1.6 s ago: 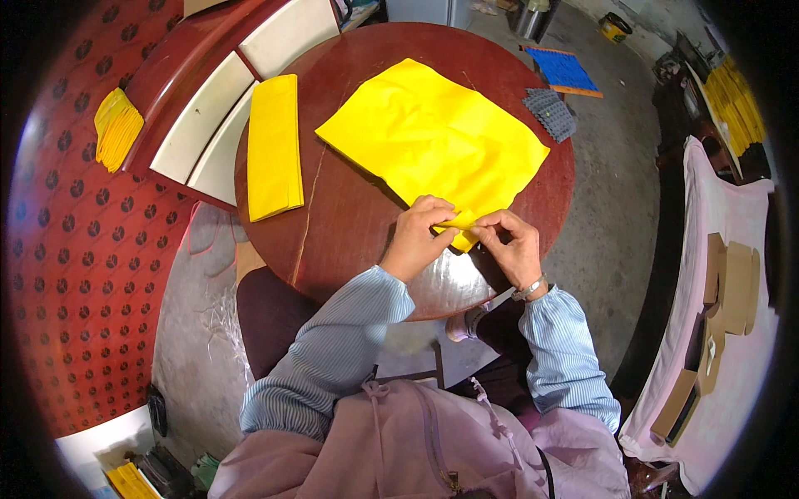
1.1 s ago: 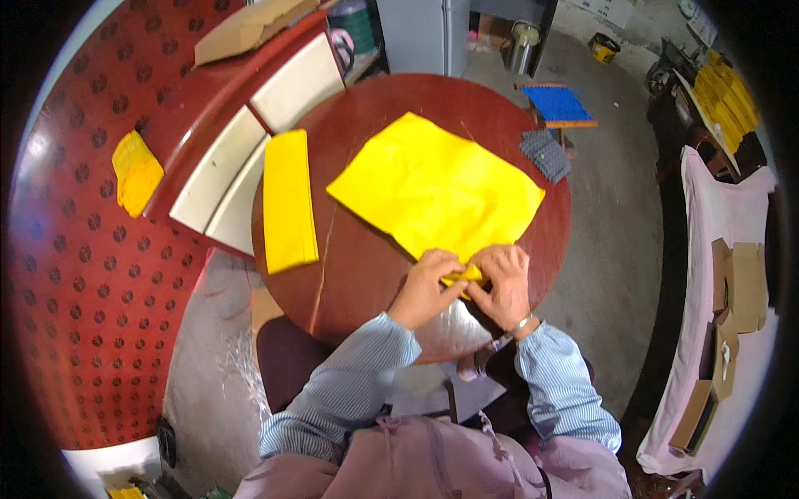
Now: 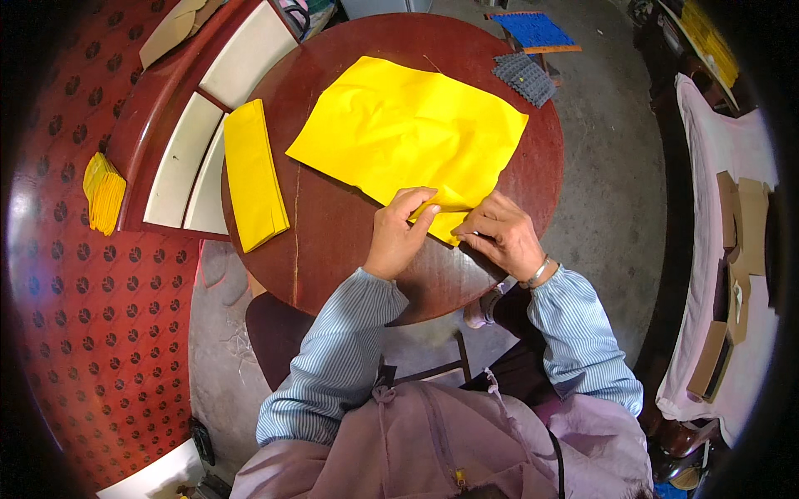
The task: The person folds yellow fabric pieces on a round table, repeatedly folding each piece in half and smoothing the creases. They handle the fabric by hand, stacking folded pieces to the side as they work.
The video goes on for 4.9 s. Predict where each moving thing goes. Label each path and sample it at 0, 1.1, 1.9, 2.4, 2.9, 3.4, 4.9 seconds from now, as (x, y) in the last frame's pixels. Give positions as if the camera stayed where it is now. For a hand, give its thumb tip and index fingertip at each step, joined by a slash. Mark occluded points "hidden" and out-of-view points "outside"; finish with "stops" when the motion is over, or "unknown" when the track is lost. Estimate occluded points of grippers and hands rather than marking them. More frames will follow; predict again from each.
yellow fabric sheet: (412, 140) (405, 138) (423, 142) (429, 167) (423, 176) (422, 165) (425, 163)
stack of unfolded yellow fabric sheets: (412, 142) (412, 142) (423, 145) (427, 175) (419, 213) stops
left hand: (435, 209)/(432, 195) (443, 218)/(441, 202) (369, 126)/(337, 85) (424, 205)/(436, 180) (342, 178)/(368, 185) (339, 204)/(326, 185) (344, 203)/(323, 184)
right hand: (464, 241)/(463, 228) (463, 224)/(466, 178) (479, 221)/(463, 204) (512, 231)/(501, 222) (517, 209)/(512, 193) (520, 191)/(527, 170) (522, 194)/(543, 169)

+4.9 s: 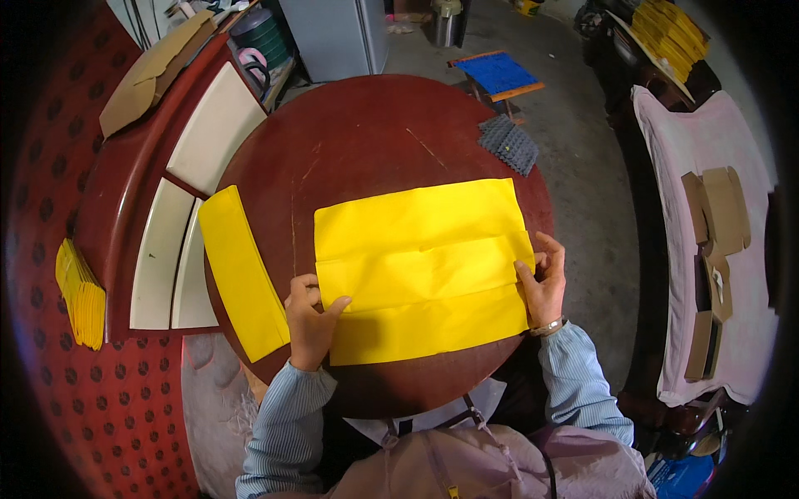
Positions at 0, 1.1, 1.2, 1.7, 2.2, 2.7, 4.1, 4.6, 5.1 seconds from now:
yellow fabric sheet: (422, 252) (424, 246) (425, 247) (422, 246) (416, 229) (395, 186) (431, 338) (446, 342) (453, 345)
stack of unfolded yellow fabric sheets: (424, 312) (424, 312) (424, 312) (431, 305) (420, 281) (397, 229) (391, 202) stops
left hand: (345, 299)/(320, 283) (419, 269)/(395, 235) (422, 270)/(396, 235) (408, 275)/(371, 238) (390, 269)/(348, 233) (354, 216)/(321, 185) (401, 325)/(419, 304) (419, 307)/(429, 293) (438, 328)/(435, 292)
right hand: (516, 266)/(533, 237) (514, 254)/(528, 224) (523, 252)/(538, 221) (467, 264)/(475, 227) (477, 251)/(488, 216) (443, 206)/(455, 173) (519, 261)/(512, 241) (495, 281)/(501, 249) (476, 316)/(470, 295)

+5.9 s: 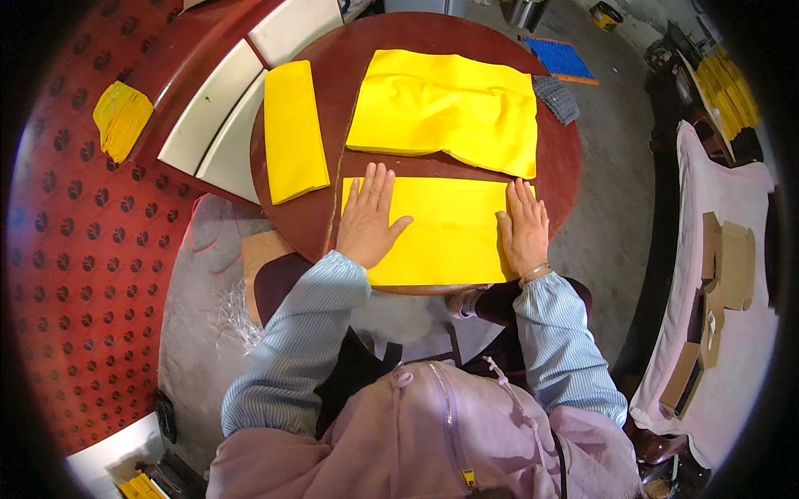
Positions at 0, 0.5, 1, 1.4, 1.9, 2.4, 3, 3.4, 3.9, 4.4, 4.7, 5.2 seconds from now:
yellow fabric sheet: (439, 232) (445, 234) (442, 230) (442, 234) (444, 218) (444, 211) (446, 218) (446, 219) (446, 217) (449, 212) (442, 208) (436, 202)
left hand: (406, 218)/(387, 172) (404, 224)/(389, 173) (402, 240)/(414, 206) (387, 246)/(401, 227) (353, 254)/(357, 232) (354, 226)/(346, 212) (358, 238)/(335, 213) (361, 242)/(337, 212) (374, 238)/(399, 205) (447, 225)/(414, 183) (445, 222)/(414, 180) (438, 215)/(410, 170)
right hand: (504, 212)/(514, 186) (552, 133)/(560, 118) (547, 248)/(526, 227) (541, 254)/(512, 240) (536, 234)/(535, 227) (544, 220)/(543, 215) (531, 232)/(548, 211) (531, 235)/(549, 213) (528, 232)/(544, 210) (527, 227)/(543, 207) (451, 230)/(448, 198) (505, 210)/(514, 180)

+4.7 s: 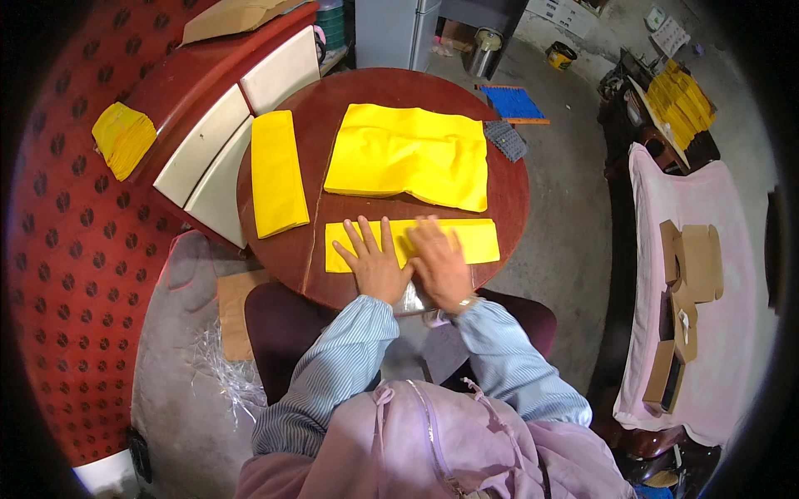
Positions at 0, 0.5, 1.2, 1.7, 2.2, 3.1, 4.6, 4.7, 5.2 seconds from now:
left hand: (411, 256)/(382, 220) (404, 250)/(378, 211) (388, 255)/(372, 215) (376, 276)/(379, 255) (355, 282)/(357, 272) (359, 285)/(356, 273) (340, 294)/(351, 278) (359, 289)/(371, 272) (385, 284)/(397, 268)
right hand: (416, 262)/(412, 233) (464, 242)/(470, 215) (445, 259)/(446, 232) (432, 273)/(435, 254) (419, 275)/(417, 258) (425, 279)/(424, 266) (441, 282)/(444, 267) (444, 283)/(446, 270) (471, 273)/(475, 263)

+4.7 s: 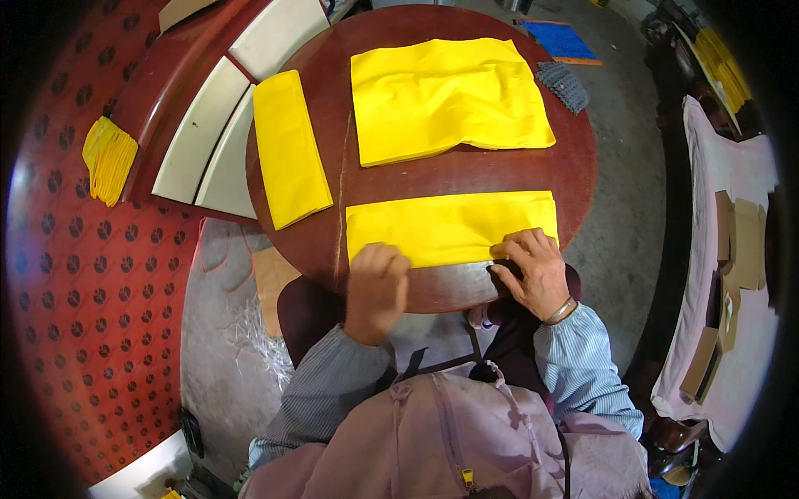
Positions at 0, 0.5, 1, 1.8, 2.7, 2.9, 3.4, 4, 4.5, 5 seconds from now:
left hand: (398, 278)/(411, 259) (429, 268)/(442, 250) (375, 287)/(383, 271) (402, 255)/(405, 242) (382, 281)/(394, 269) (370, 286)/(376, 277) (417, 256)/(419, 245) (445, 258)/(445, 241) (375, 253)/(367, 248) (382, 263)/(389, 244)
right hand: (497, 269)/(501, 253) (529, 256)/(535, 244) (473, 271)/(474, 253) (542, 251)/(545, 240) (476, 280)/(473, 260) (496, 284)/(497, 265) (511, 254)/(512, 242) (499, 250)/(505, 235) (526, 245)/(531, 237) (440, 251)/(438, 235)

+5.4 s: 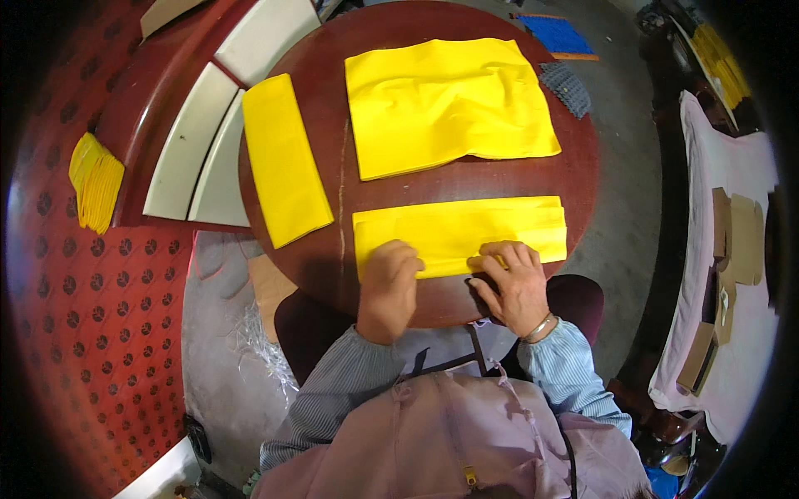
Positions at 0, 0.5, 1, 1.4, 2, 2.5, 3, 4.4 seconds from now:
yellow fabric sheet: (459, 235) (467, 236) (468, 237) (464, 237) (461, 237) (467, 236) (462, 236) (453, 298)
left hand: (414, 274)/(419, 266) (452, 261)/(459, 235) (458, 261)/(460, 224) (468, 267)/(458, 219) (473, 264)/(442, 214) (479, 264)/(454, 215) (419, 250)/(388, 209) (421, 303)/(433, 291)
right hand: (476, 280)/(479, 263) (503, 285)/(514, 259) (529, 277)/(539, 252) (543, 270)/(549, 249) (480, 247)/(481, 201) (479, 246)/(481, 200) (512, 228)/(521, 186) (506, 340)/(490, 313)

